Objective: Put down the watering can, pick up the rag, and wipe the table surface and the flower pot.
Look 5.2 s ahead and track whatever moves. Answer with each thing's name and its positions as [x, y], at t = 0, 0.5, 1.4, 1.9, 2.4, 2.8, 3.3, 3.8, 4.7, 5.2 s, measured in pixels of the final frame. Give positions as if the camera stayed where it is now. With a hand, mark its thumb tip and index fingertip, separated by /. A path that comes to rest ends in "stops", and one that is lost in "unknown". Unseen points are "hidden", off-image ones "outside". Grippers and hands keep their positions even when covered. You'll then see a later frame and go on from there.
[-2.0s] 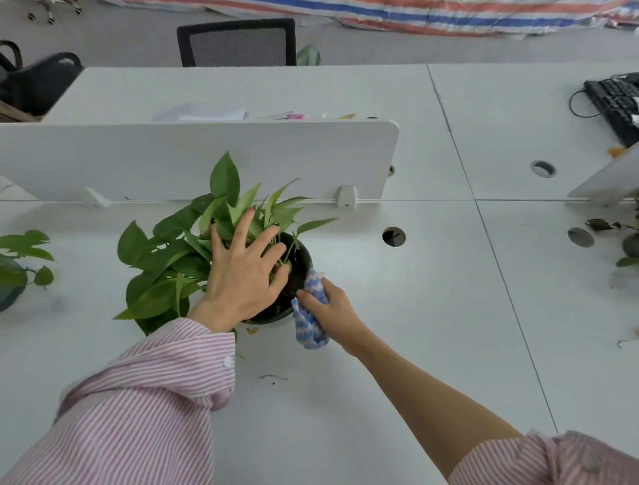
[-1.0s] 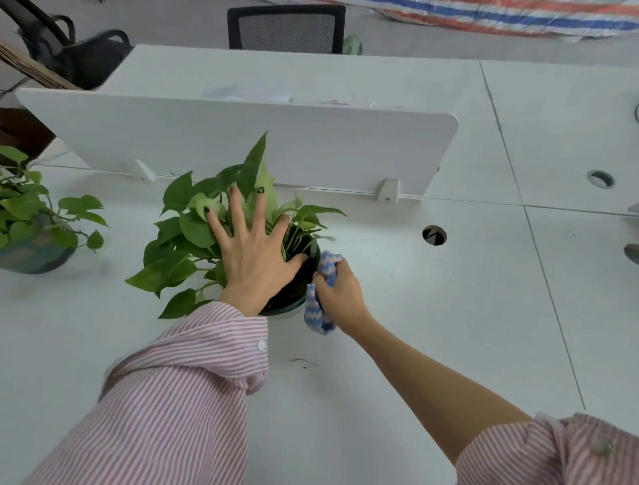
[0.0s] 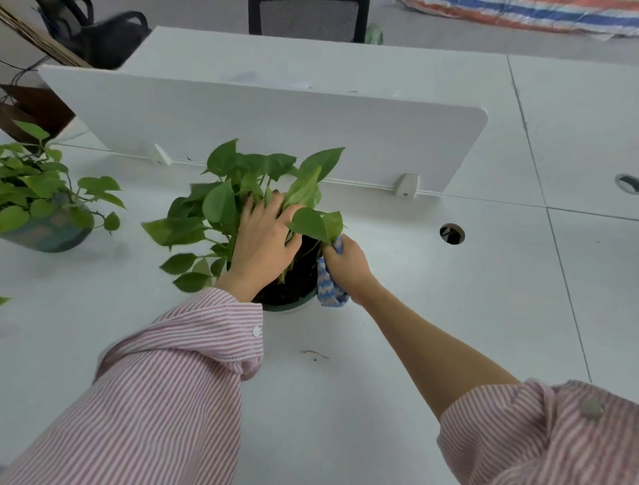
blue and white patterned rag: [330, 280] [355, 305] [358, 279] [359, 283] [378, 303] [411, 289] [475, 281] [486, 231] [410, 359] [437, 418]
large-leaved pothos in a gray pot: [274, 255] [304, 238] [304, 241] [307, 240] [320, 232] [319, 223] stops
left hand: [296, 232]/[296, 212] [319, 233]/[319, 199] [326, 227]/[315, 208] [328, 234]/[317, 205] [347, 232]/[340, 211] [344, 226]/[328, 173] [421, 276]/[461, 233] [414, 279]/[409, 251] [343, 345]/[343, 327] [238, 412]/[232, 375]
right hand: [328, 248]/[332, 255] [356, 268]/[352, 278] [353, 246]/[346, 247] [356, 253]/[351, 261] [376, 266]/[376, 279] [418, 260]/[424, 259] [458, 287]/[476, 270] [486, 237]/[489, 228] [402, 382]/[406, 364] [417, 426]/[439, 410]

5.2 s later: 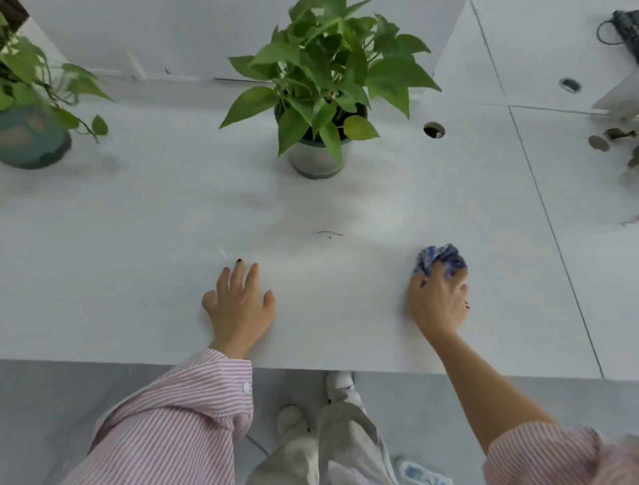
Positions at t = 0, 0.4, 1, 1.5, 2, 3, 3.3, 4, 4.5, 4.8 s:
blue and white patterned rag: [439, 264] [334, 232] [192, 232] [201, 261] [170, 290] [167, 238] [111, 214] [87, 172] [101, 133] [31, 183]
trailing pothos in a teal pot: [28, 108] [28, 108] [28, 108] [28, 108] [28, 108] [28, 108] [28, 108] [2, 101] outside outside
left hand: [266, 286]/[253, 260] [255, 289]/[252, 262] [82, 285]/[76, 258] [51, 275]/[60, 253] [26, 307]/[31, 280] outside/[8, 191] [21, 159]/outside outside outside outside
right hand: [425, 272]/[440, 261] [322, 248]/[331, 225] [180, 249]/[192, 223] [186, 275]/[204, 255] [156, 306]/[175, 280] [153, 250]/[169, 229] [94, 229]/[101, 220] [71, 186]/[82, 188] [77, 142]/[94, 141] [21, 191]/[22, 193]

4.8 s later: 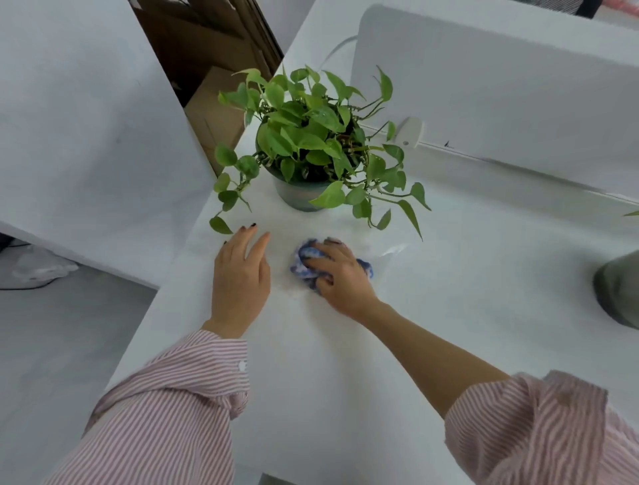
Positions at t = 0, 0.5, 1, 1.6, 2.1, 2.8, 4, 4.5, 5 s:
blue and white patterned rag: [321, 263] [337, 258] [149, 286] [264, 290] [230, 269] [198, 371] [352, 299] [389, 264] [262, 305]
left hand: [260, 254]/[264, 237] [191, 246]/[200, 246] [84, 259]/[93, 248] [151, 277]/[171, 290] [121, 284]/[147, 281] [133, 282]/[156, 290] [243, 300]/[237, 279] [256, 283]/[251, 258] [229, 281]/[229, 262]
right hand: [320, 276]/[302, 266] [327, 280]/[329, 258] [165, 299]/[150, 275] [271, 288]/[270, 274] [225, 291]/[233, 260] [221, 378]/[193, 369] [351, 301]/[353, 279] [368, 274]/[396, 250] [269, 331]/[256, 307]

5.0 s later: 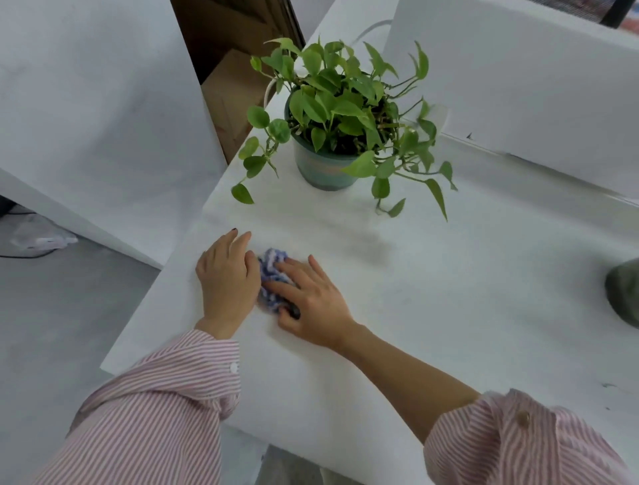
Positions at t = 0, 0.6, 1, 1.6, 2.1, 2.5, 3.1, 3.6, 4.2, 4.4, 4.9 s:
blue and white patterned rag: [277, 280] [364, 291] [487, 224] [487, 183] [423, 139] [377, 170] [376, 160] [435, 154] [388, 146] [379, 183] [384, 156]
trailing pothos in a teal pot: [337, 125] [337, 125] [337, 125] [340, 122] [342, 119] [343, 125] [336, 122] [334, 124] [334, 125] [334, 125] [325, 129]
left hand: [245, 253]/[245, 234] [298, 275]/[295, 251] [388, 220]/[399, 209] [372, 158]/[384, 128] [371, 136]/[378, 114] [361, 137]/[373, 112] [354, 134]/[372, 102] [354, 129]/[356, 115] [350, 129]/[352, 123] [351, 127]/[353, 122] [352, 126]/[345, 125]
right hand: [282, 306]/[270, 282] [367, 322]/[361, 296] [484, 221]/[489, 191] [492, 173]/[488, 158] [424, 157]/[421, 132] [389, 187]/[380, 162] [385, 172]/[383, 143] [443, 150]/[445, 128] [385, 151]/[375, 143] [376, 179]/[364, 174] [386, 146]/[376, 128]

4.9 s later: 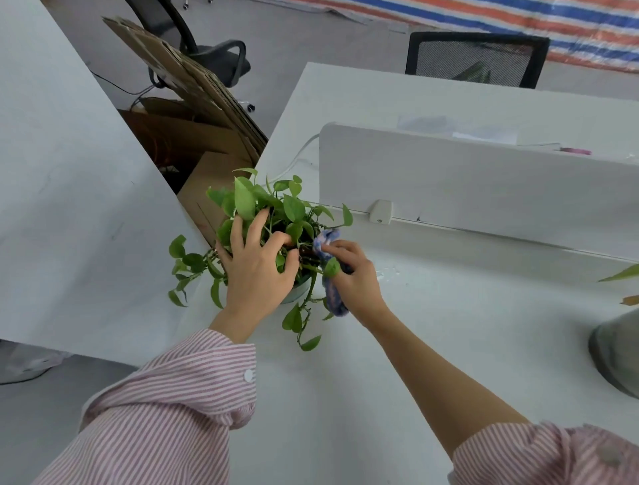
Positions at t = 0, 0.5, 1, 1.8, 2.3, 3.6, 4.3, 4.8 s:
blue and white patterned rag: [330, 270] [342, 280] [370, 286] [330, 276] [314, 275] [389, 272] [312, 280] [312, 284]
trailing pothos in a teal pot: [274, 252] [267, 258] [269, 257] [270, 263] [262, 266] [266, 261] [255, 281] [255, 285]
left hand: [293, 253]/[288, 251] [273, 255]/[285, 245] [339, 255]/[326, 219] [284, 258]/[291, 238] [281, 254]/[287, 237] [313, 236]/[303, 237] [292, 271]/[284, 271] [286, 266]/[286, 266]
right hand: [329, 261]/[318, 245] [342, 261]/[330, 247] [374, 277]/[362, 261] [331, 263]/[320, 250] [313, 293]/[306, 277] [389, 260]/[383, 260] [308, 287]/[298, 271] [310, 300]/[304, 284]

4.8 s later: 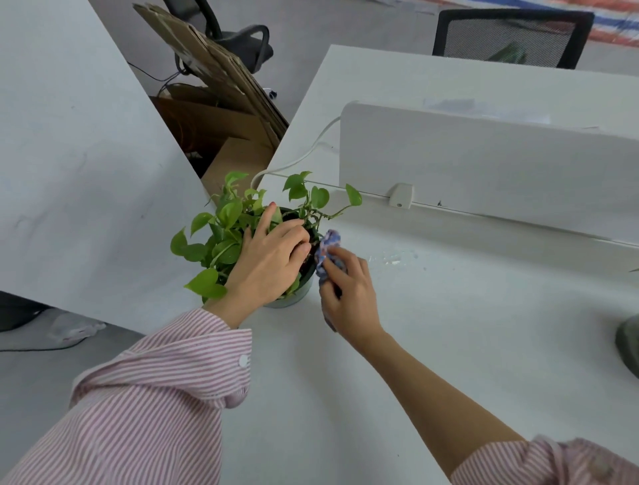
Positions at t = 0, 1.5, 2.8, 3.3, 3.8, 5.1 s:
blue and white patterned rag: [329, 262] [361, 272] [381, 263] [388, 268] [408, 273] [396, 262]
trailing pothos in a teal pot: [274, 256] [276, 262] [274, 274] [281, 283] [286, 275] [285, 285]
left hand: [304, 241]/[303, 243] [312, 242]/[318, 216] [322, 275]/[331, 265] [366, 254]/[350, 251] [340, 263]/[345, 218] [341, 261]/[342, 221]
right hand: [326, 276]/[320, 262] [364, 263]/[353, 249] [381, 252]/[369, 250] [390, 258]/[378, 255] [411, 261]/[399, 261] [402, 250]/[387, 242]

